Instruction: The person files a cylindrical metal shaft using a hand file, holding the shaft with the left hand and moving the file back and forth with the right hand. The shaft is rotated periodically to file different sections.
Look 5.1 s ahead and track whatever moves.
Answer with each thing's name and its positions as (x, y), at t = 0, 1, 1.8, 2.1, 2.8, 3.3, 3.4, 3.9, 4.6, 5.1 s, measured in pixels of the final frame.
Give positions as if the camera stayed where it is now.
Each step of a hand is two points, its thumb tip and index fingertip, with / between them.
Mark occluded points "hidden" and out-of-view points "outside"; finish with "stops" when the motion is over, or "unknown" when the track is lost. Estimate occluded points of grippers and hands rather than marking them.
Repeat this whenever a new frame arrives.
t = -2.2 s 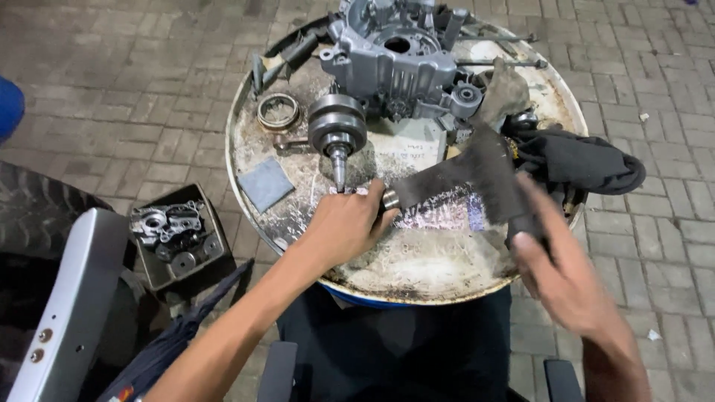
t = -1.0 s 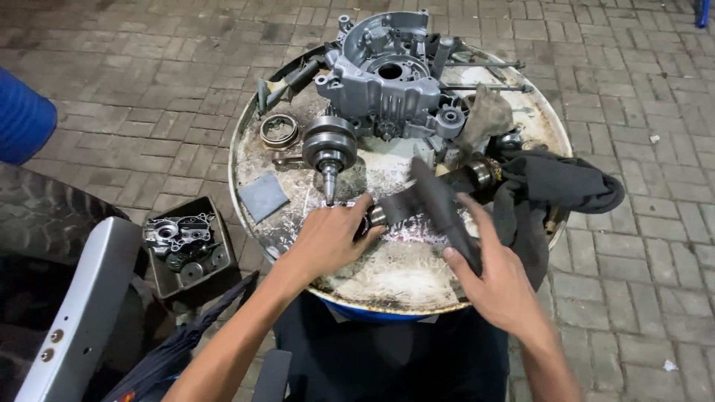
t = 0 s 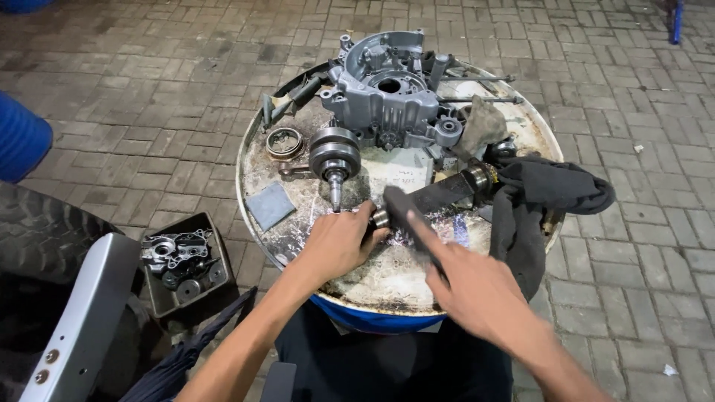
dark flat hand file: (413, 231) (396, 210) (414, 231) (388, 199) (415, 237) (405, 227) (407, 232) (406, 234) (384, 201) (383, 201)
right hand: (431, 269)/(411, 221) (411, 246)/(393, 203) (425, 269)/(415, 213) (396, 232)/(389, 185) (425, 277)/(414, 222) (420, 264)/(401, 218) (422, 267)/(406, 225) (420, 274)/(403, 225) (387, 239)/(384, 184) (389, 237)/(378, 189)

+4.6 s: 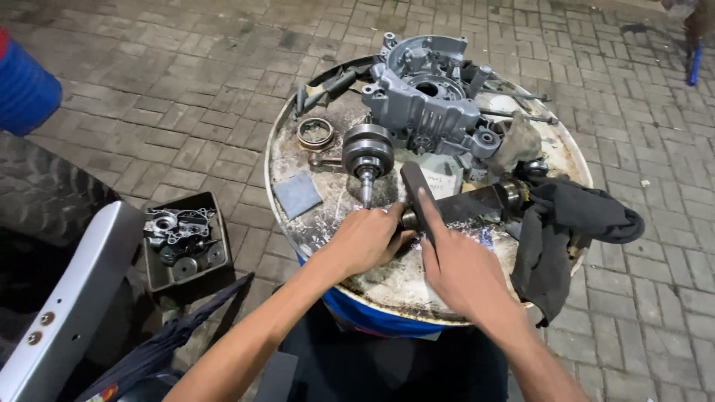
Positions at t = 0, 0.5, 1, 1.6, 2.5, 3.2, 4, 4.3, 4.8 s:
dark flat hand file: (421, 205) (422, 205) (434, 227) (426, 209) (444, 237) (430, 210) (432, 212) (438, 223) (446, 243)
right hand: (420, 243)/(423, 188) (425, 242)/(417, 192) (435, 261)/(436, 205) (429, 244)/(429, 189) (448, 281)/(449, 221) (430, 245)/(431, 191) (443, 248)/(431, 204) (446, 261)/(436, 214) (451, 284)/(444, 222)

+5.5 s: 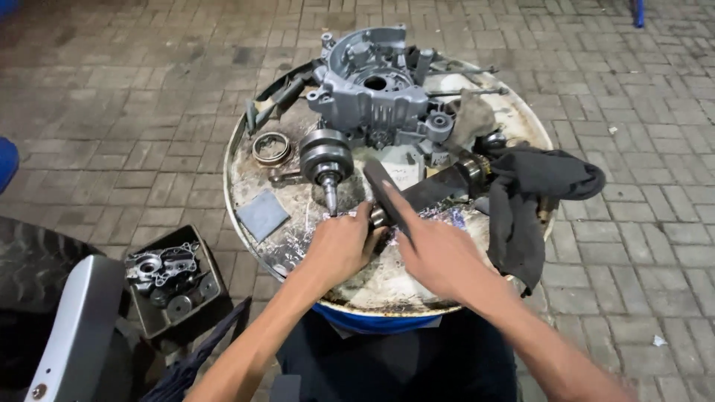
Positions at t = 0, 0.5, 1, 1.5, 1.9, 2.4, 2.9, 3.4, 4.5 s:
dark flat hand file: (390, 201) (396, 209) (410, 228) (411, 225) (400, 210) (384, 189) (391, 192) (385, 190) (387, 182)
right hand: (397, 237)/(390, 181) (408, 244)/(395, 200) (427, 262)/(407, 212) (420, 265)/(413, 203) (408, 247)/(399, 189) (400, 225)/(386, 177) (405, 229)/(390, 184) (398, 223)/(386, 174) (394, 215)/(390, 161)

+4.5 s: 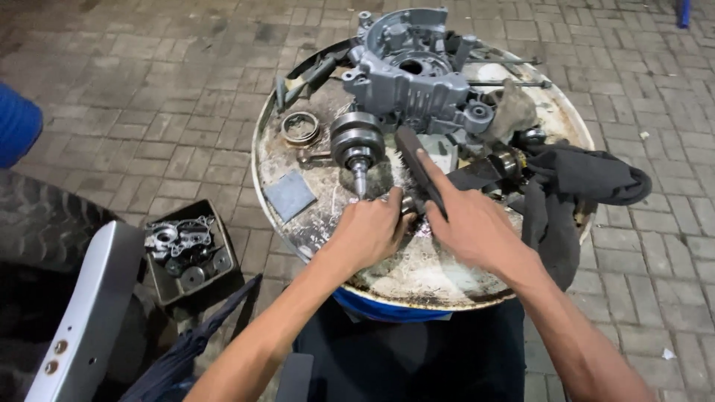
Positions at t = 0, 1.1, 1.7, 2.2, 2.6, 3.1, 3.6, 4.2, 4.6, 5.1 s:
dark flat hand file: (420, 172) (425, 164) (433, 188) (428, 183) (420, 177) (428, 183) (435, 187) (426, 176) (452, 217) (461, 228)
right hand: (425, 206)/(424, 150) (437, 204)/(426, 154) (441, 219)/(434, 163) (435, 216)/(430, 159) (432, 214)/(419, 167) (441, 218)/(429, 170) (444, 221)/(440, 163) (434, 212)/(432, 153) (458, 255)/(455, 193) (477, 271)/(458, 216)

